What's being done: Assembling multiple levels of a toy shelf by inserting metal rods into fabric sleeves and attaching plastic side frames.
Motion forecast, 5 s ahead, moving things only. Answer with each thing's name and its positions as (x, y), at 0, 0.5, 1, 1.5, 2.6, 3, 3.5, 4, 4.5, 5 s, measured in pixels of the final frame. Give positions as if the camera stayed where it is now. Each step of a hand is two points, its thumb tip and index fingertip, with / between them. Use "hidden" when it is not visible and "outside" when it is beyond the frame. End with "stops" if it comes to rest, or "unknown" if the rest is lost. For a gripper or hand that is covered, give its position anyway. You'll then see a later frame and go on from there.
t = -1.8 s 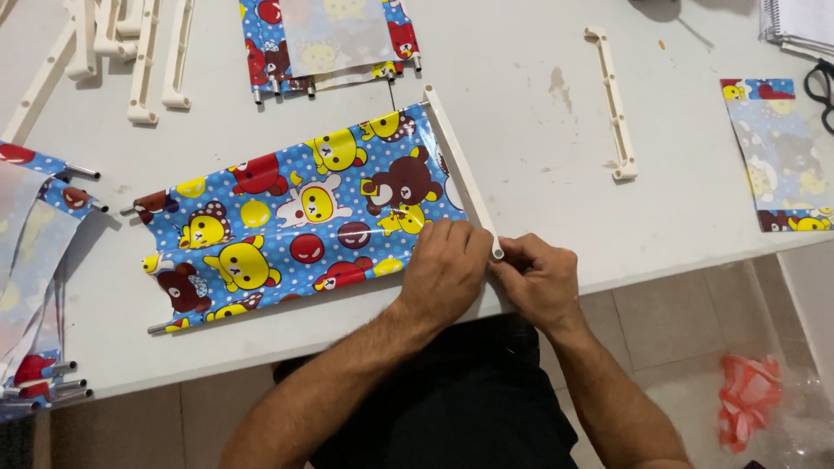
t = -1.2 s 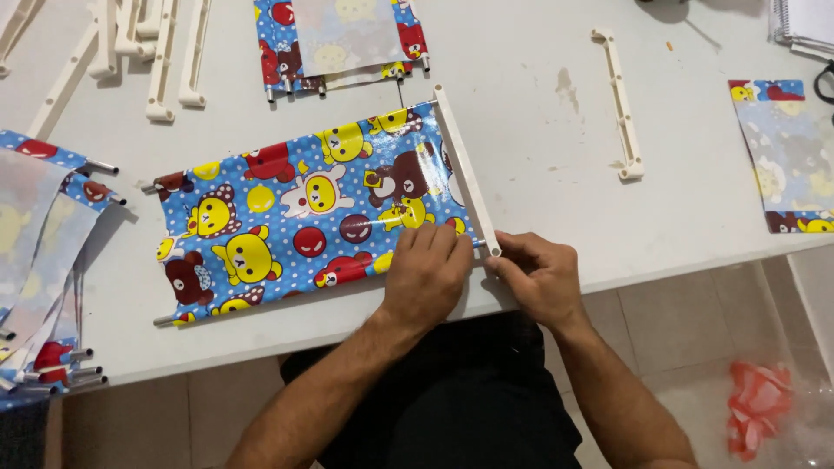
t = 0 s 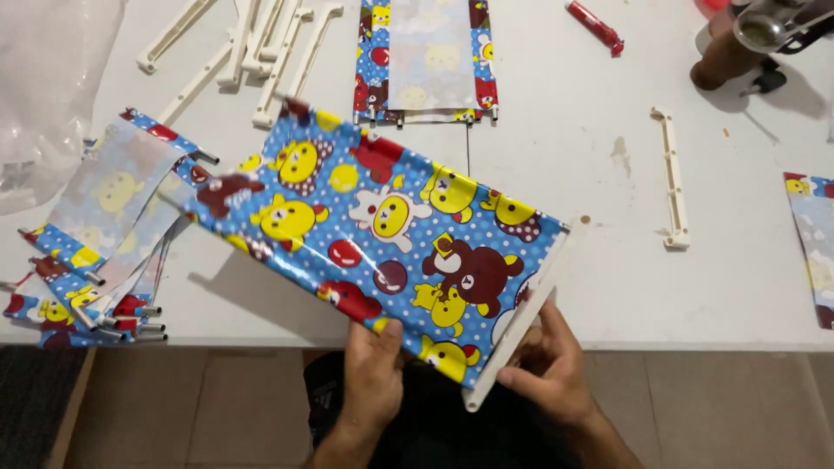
blue cartoon fabric panel with rods: (378, 245) (430, 221) (393, 241) (386, 246) (377, 213) (371, 215) (367, 215) (382, 212) (377, 225) (369, 222)
white plastic side frame: (521, 317) (298, 292) (260, 188) (249, 237) (241, 210) (229, 212) (229, 215) (245, 214) (240, 234) (229, 229)
white plastic side frame: (672, 179) (672, 179) (675, 178) (595, 131) (575, 212) (561, 212) (554, 215) (540, 211) (532, 210) (525, 201)
left hand: (398, 319)/(392, 288) (360, 159)/(378, 165) (361, 174)/(374, 168) (503, 187)/(502, 180) (526, 153)/(525, 138) (527, 153)/(522, 140) (527, 146)/(520, 144) (527, 179)/(523, 180) (527, 269)/(525, 267) (529, 273)/(520, 270)
right hand: (500, 370)/(518, 287) (578, 324)/(582, 293) (684, 191)/(706, 180) (593, 143)/(591, 137) (571, 158)/(565, 114) (561, 163)/(566, 113) (555, 165)/(562, 116) (524, 186)/(545, 124) (521, 202)/(539, 149) (527, 291)/(545, 266)

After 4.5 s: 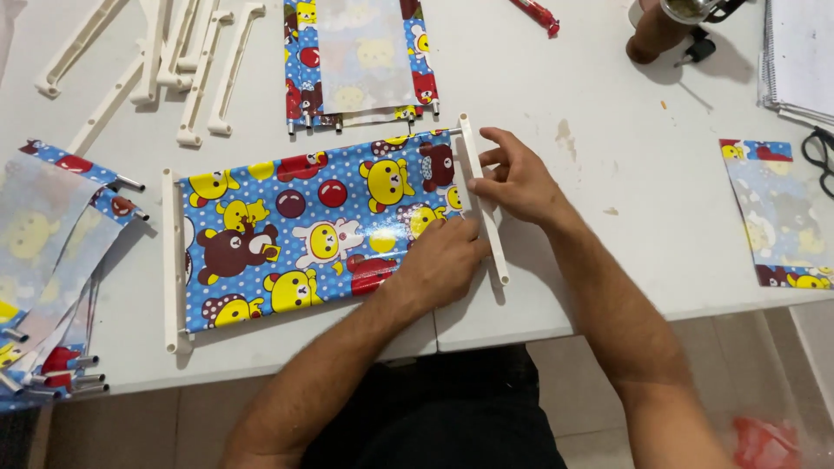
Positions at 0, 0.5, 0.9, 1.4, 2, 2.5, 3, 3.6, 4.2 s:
blue cartoon fabric panel with rods: (326, 232) (315, 230) (311, 243) (315, 242) (323, 213) (319, 224) (321, 229) (320, 235) (333, 232)
white plastic side frame: (172, 261) (157, 257) (152, 280) (154, 279) (166, 231) (157, 249) (160, 257) (160, 265) (177, 256)
white plastic side frame: (483, 199) (472, 191) (468, 192) (471, 190) (484, 187) (483, 186) (480, 187) (479, 190) (488, 207)
left hand: (484, 259)/(482, 257) (485, 265)/(477, 261) (488, 268)/(479, 263) (494, 267)/(481, 263) (477, 251)/(468, 247) (484, 265)/(474, 260) (486, 268)/(473, 260) (485, 274)/(475, 265) (485, 291)/(480, 271)
right hand: (471, 192)/(485, 136) (487, 282)/(501, 255) (491, 280)/(502, 247) (491, 279)/(501, 250) (493, 270)/(506, 241) (500, 265)/(509, 243) (497, 266)/(506, 244) (493, 267)/(504, 250) (497, 284)/(515, 263)

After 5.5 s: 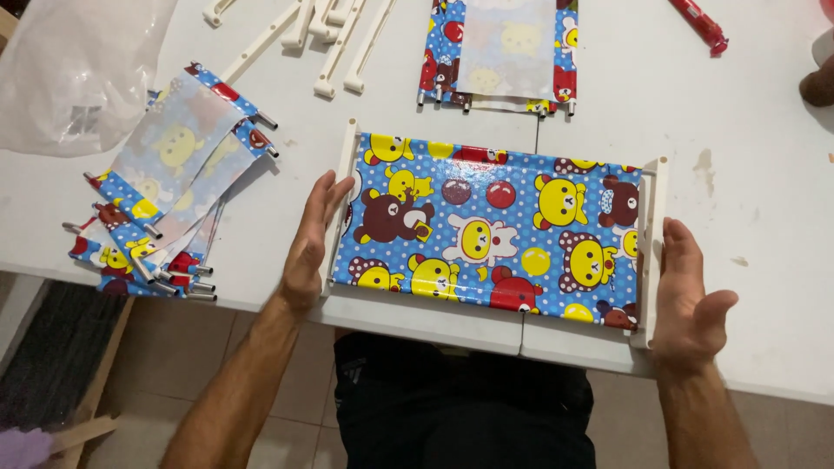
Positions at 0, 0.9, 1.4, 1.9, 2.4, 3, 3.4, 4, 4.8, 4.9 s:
blue cartoon fabric panel with rods: (487, 232) (527, 256) (524, 289) (533, 293) (531, 274) (536, 280) (529, 286) (553, 216) (744, 177) (744, 170)
white plastic side frame: (339, 208) (298, 202) (283, 243) (296, 249) (300, 230) (299, 238) (297, 251) (380, 186) (691, 37) (695, 30)
white plastic side frame: (653, 251) (833, 337) outside outside outside outside outside (766, 257) (816, 302) (809, 294)
left hand: (316, 241)/(330, 176) (196, 170)/(327, 149) (242, 188)/(325, 169) (303, 196)/(367, 174) (250, 147)/(348, 149) (345, 240)/(414, 237) (339, 266)/(346, 259) (360, 195)/(398, 197) (367, 209)/(398, 210) (370, 212)/(399, 212)
right hand: (724, 299)/(666, 221) outside outside outside outside (787, 309)/(676, 246) (803, 308)/(699, 267) (724, 278)/(722, 259) (756, 293)/(781, 270) (741, 294)/(757, 275)

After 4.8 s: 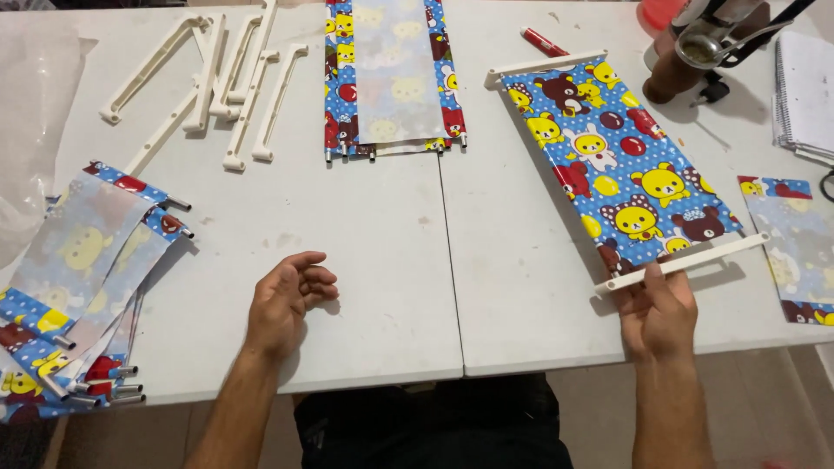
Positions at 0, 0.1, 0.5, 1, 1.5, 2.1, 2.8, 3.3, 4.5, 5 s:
blue cartoon fabric panel with rods: (615, 169) (614, 164) (603, 151) stops
white plastic side frame: (683, 262) (676, 256) (652, 255) stops
blue cartoon fabric panel with rods: (397, 70) (397, 70) (397, 70) (397, 70) (389, 66) (394, 245) (393, 272) (373, 264) (359, 241) (357, 271)
white plastic side frame: (278, 102) (278, 102) (278, 102) (278, 102) (278, 102) (278, 102) (292, 99) (453, 187) (652, 330) (609, 316)
left hand: (287, 265)/(322, 259) (290, 267)/(324, 261) (312, 273)/(329, 263) (353, 206)/(350, 189) (341, 194)/(336, 179) (327, 223)/(335, 212) (276, 146)/(275, 141) (388, 275)/(397, 278) (352, 284)/(356, 281) (405, 260)/(397, 242)
right hand: (645, 265)/(661, 240) (635, 268)/(646, 249) (572, 290)/(580, 266) (464, 136)/(469, 120) (454, 102)/(462, 96) (411, 413)/(402, 379) (476, 333)/(481, 314) (495, 320)/(499, 286) (628, 321)/(609, 327) (609, 306)/(581, 308)

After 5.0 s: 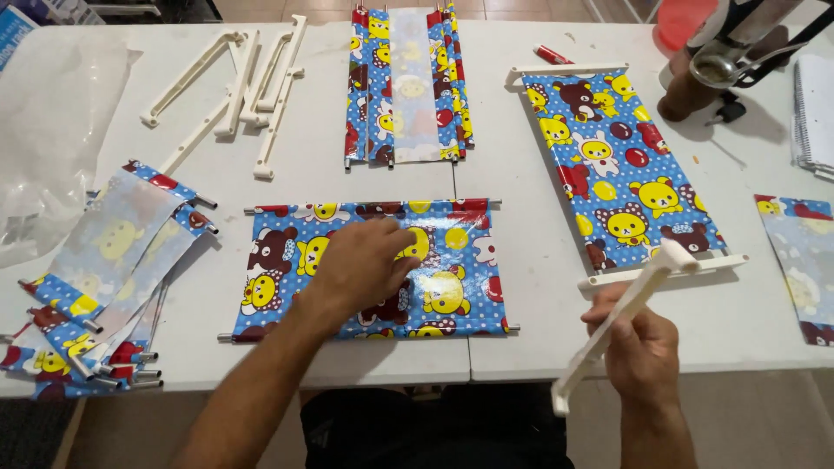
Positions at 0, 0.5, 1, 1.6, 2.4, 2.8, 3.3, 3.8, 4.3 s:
blue cartoon fabric panel with rods: (371, 270) (367, 273) (358, 261) stops
white plastic side frame: (619, 323) (631, 261) (535, 165) (549, 215) (547, 207) (506, 257) (529, 261) (530, 259) (516, 256)
left hand: (419, 262)/(411, 245) (472, 207)/(472, 201) (474, 187)/(466, 182) (471, 186)/(467, 184) (469, 186)/(466, 180) (470, 188)/(469, 185) (476, 197)/(475, 189) (480, 197)/(474, 188) (486, 204)/(478, 190)
right hand: (619, 313)/(591, 315) (642, 309)/(636, 263) (540, 168)/(521, 166) (558, 196)/(540, 208) (556, 206)/(559, 168) (489, 221)/(501, 208) (512, 224)/(516, 184) (528, 213)/(515, 175) (508, 204)/(504, 170)

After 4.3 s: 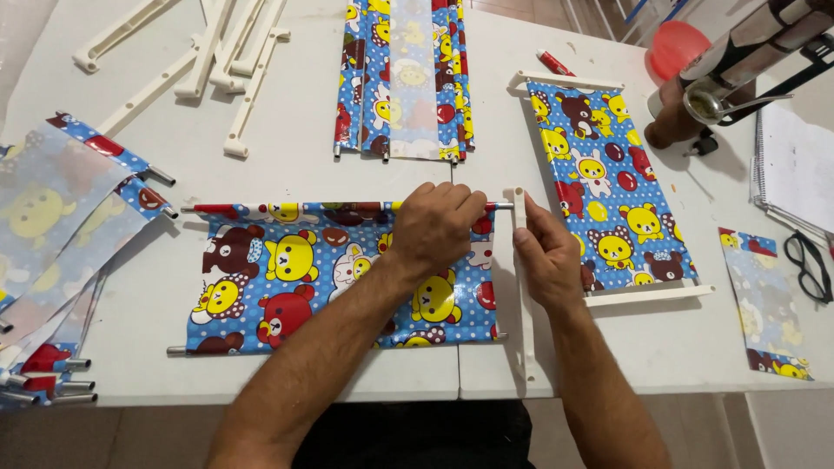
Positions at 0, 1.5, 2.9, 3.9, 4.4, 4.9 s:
blue cartoon fabric panel with rods: (341, 276) (339, 285) (333, 296) (351, 263) (355, 262) (354, 286)
white plastic side frame: (524, 287) (501, 270) (482, 257) (507, 263) (506, 262) (512, 286)
left hand: (488, 221)/(482, 206) (493, 340)/(493, 334) (508, 340)/(505, 337) (509, 338)/(499, 330) (509, 333)/(507, 327) (413, 379)/(402, 348)
right hand: (519, 229)/(516, 191) (501, 276)/(513, 247) (510, 350)/(518, 319) (499, 349)/(513, 327) (498, 349)/(513, 322) (511, 375)/(519, 314)

